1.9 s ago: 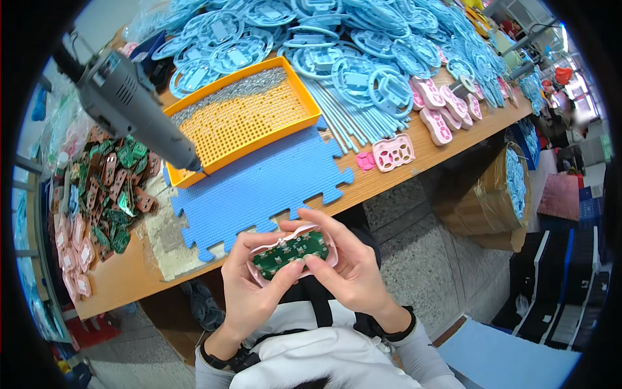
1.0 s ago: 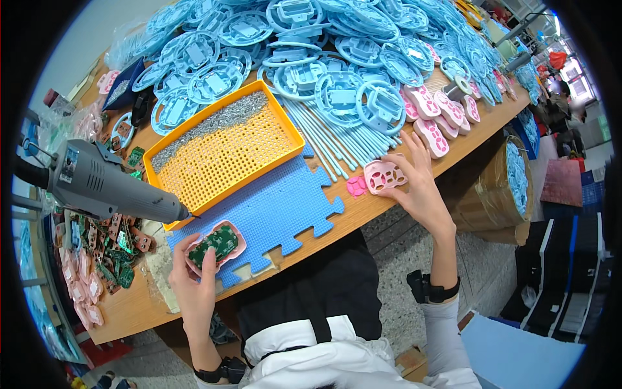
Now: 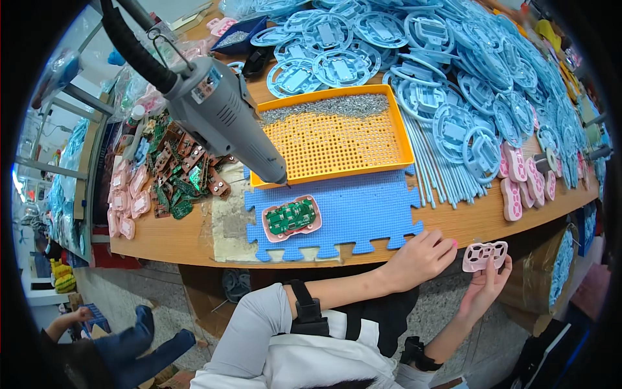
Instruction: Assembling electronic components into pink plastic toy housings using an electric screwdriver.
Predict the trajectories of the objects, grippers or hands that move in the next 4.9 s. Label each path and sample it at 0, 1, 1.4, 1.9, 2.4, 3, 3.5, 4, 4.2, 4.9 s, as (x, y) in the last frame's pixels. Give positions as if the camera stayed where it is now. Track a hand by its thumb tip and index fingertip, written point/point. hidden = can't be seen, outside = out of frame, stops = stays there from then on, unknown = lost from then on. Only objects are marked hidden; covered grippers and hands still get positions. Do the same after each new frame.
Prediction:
pink housing half with green circuit board: (292, 218) (292, 218) (292, 218) (292, 218) (292, 218) (292, 218) (292, 218) (292, 218) (292, 218) (374, 228)
light pink faceplate with button holes: (485, 256) (429, 249) (412, 251) (411, 255) (397, 270) (354, 271) (350, 275) (354, 272) (384, 254) (359, 201)
dark pink button pad: (434, 225) (415, 251) (411, 252) (399, 246) (381, 257) (343, 261) (343, 267) (349, 263) (375, 243) (352, 196)
left hand: (437, 262)/(451, 245) (401, 252)/(398, 239) (398, 253)/(394, 242) (383, 249)/(377, 242) (367, 249)/(365, 223) (343, 256)/(340, 250) (333, 258)/(339, 254) (332, 257)/(340, 250) (283, 234)/(272, 208) (276, 242)/(229, 190)
right hand: (492, 260)/(503, 252) (463, 268)/(459, 235) (443, 271)/(442, 238) (422, 259)/(425, 238) (408, 274)/(416, 253) (371, 271)/(376, 265) (365, 273)/(372, 265) (367, 271)/(371, 261) (397, 249)/(398, 233) (354, 200)/(367, 191)

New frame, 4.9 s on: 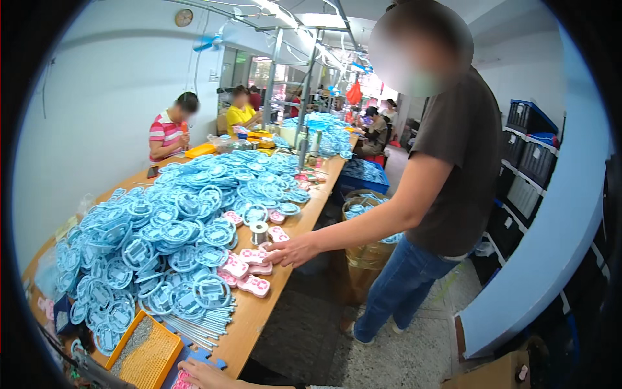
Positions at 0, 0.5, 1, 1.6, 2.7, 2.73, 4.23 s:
pink housing half with green circuit board: (158, 383) (147, 329) (201, 312) (227, 319) (320, 293) stops
left hand: outside (180, 355)/(114, 343) (225, 339)/(162, 331) (241, 348)/(142, 341) (307, 377)/(295, 359) (309, 377)/(297, 359) (318, 382)/(311, 364)
right hand: (186, 382)/(186, 372) (207, 328)/(201, 314) (223, 330)/(216, 292) (232, 363)/(225, 345) (242, 388)/(240, 381) (242, 388)/(240, 380) (235, 362)/(230, 353)

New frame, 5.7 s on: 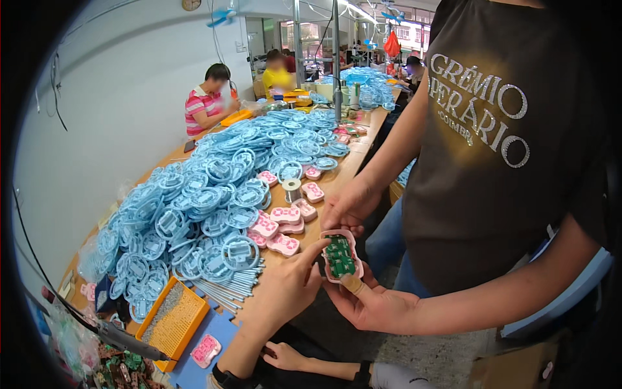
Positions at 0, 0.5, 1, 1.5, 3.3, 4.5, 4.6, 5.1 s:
pink housing half with green circuit board: (340, 257) (340, 257) (340, 257) (340, 257) (340, 257) (223, 337) (221, 339) (224, 335)
light pink faceplate with button holes: (206, 351) (206, 351) (206, 351) (206, 351) (186, 340) (178, 336) (177, 335) (200, 308)
dark pink button pad: (205, 350) (205, 350) (205, 350) (205, 350) (189, 341) (178, 336) (176, 335) (201, 306)
left hand: (316, 271)/(327, 240) (283, 321)/(284, 307) (307, 343)/(312, 330) (312, 349)/(315, 332) (220, 371)/(201, 352) (212, 377)/(179, 360) (209, 376)/(173, 359) (234, 347)/(213, 315)
right hand: (262, 356)/(257, 345) (261, 355)/(257, 345) (262, 356)/(257, 344) (260, 358)/(256, 346) (250, 321)/(242, 305) (237, 348)/(218, 319) (235, 349)/(217, 318) (238, 345)/(219, 314)

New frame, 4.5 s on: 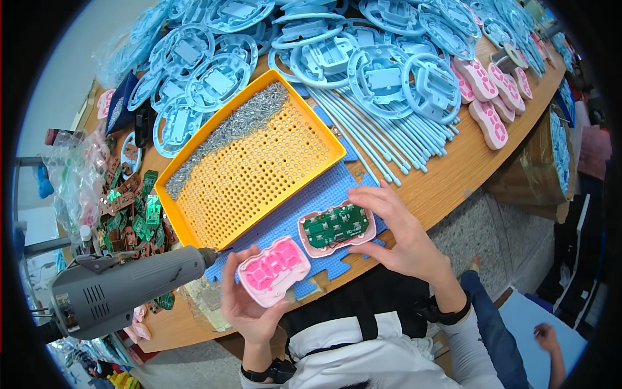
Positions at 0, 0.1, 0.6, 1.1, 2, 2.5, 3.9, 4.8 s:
pink housing half with green circuit board: (336, 228) (332, 230) (345, 234) (347, 228) (344, 234) (324, 244) (348, 318) (330, 303)
light pink faceplate with button holes: (274, 271) (272, 278) (341, 232) (335, 231) (329, 234) (327, 254) (330, 301) (299, 279)
dark pink button pad: (271, 266) (269, 273) (347, 227) (335, 224) (328, 225) (329, 257) hidden (299, 282)
left hand: (292, 300)/(232, 251) (292, 307)/(223, 256) (352, 256)/(354, 197) (347, 254)/(341, 192) (346, 254)/(327, 195) (303, 266)/(289, 242) (318, 328)/(302, 278) (284, 273)/(276, 261)
right hand: (353, 253)/(351, 199) (350, 256)/(350, 198) (358, 251)/(360, 193) (355, 248)/(356, 193) (357, 245)/(350, 199) (354, 254)/(347, 234) (377, 280)/(321, 272) (341, 275)/(306, 245)

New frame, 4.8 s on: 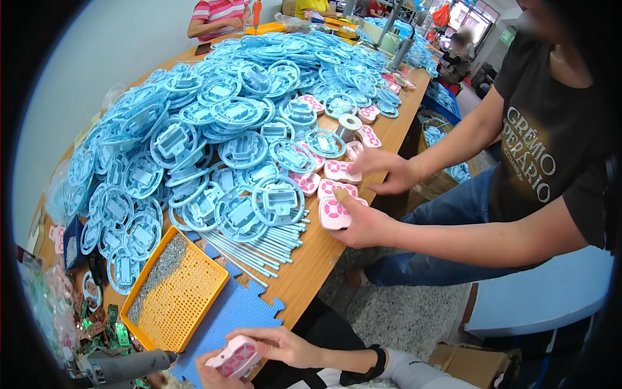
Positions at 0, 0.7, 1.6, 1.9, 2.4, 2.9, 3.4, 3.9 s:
pink housing half with green circuit board: (230, 352) (250, 341) (240, 349) (240, 373) (251, 343) (260, 338) (245, 370) (240, 367)
light pink faceplate with button holes: (235, 359) (254, 349) (244, 356) (238, 367) (245, 338) (254, 334) (241, 365) (237, 361)
dark pink button pad: (236, 361) (254, 350) (243, 357) (242, 348) (241, 334) (249, 328) hidden hidden
left hand: (223, 357)/(217, 351) (242, 363)/(238, 341) (241, 368)/(235, 353) (196, 385)/(231, 367) (228, 338)/(241, 319) (232, 338)/(244, 317) outside/(232, 367) (253, 381)/(229, 362)
right hand: (253, 345)/(228, 334) (268, 331)/(247, 318) (268, 353)/(241, 324) (262, 377)/(233, 351) (254, 332)/(238, 325) (261, 362)/(245, 359) (253, 380)/(239, 353) (248, 365)/(236, 351)

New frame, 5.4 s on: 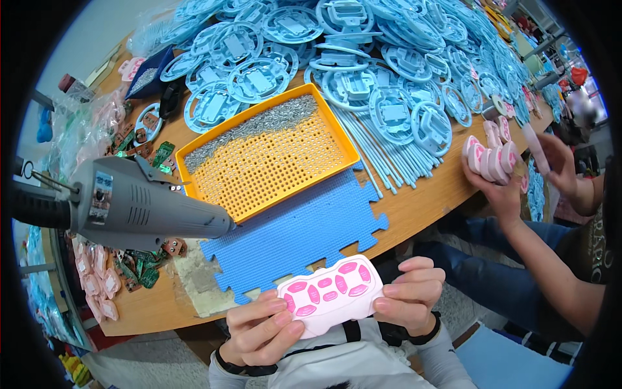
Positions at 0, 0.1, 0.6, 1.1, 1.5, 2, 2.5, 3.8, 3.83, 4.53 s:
light pink faceplate with button holes: (329, 296) (328, 294) (326, 296) (400, 287) (420, 277) (420, 290) (404, 290) (485, 247) (489, 245) (501, 250)
dark pink button pad: (328, 290) (326, 288) (323, 289) (400, 279) (419, 269) (421, 281) (405, 280) (487, 237) (492, 235) (506, 238)
left hand: (300, 315)/(303, 323) (296, 313)/(300, 323) (293, 311)/(297, 323) (349, 309)/(368, 334) (378, 297)/(391, 321) (377, 318)/(391, 336) (363, 321)/(377, 341) (451, 279)/(484, 308) (456, 279)/(490, 308) (470, 299)/(493, 326)
right hand: (358, 306)/(365, 303) (355, 300)/(365, 301) (346, 303)/(370, 301) (406, 291)/(450, 297) (413, 291)/(455, 286) (424, 296)/(460, 300) (427, 280)/(453, 298) (462, 252)/(504, 247) (466, 248)/(508, 243) (490, 246)/(513, 250)

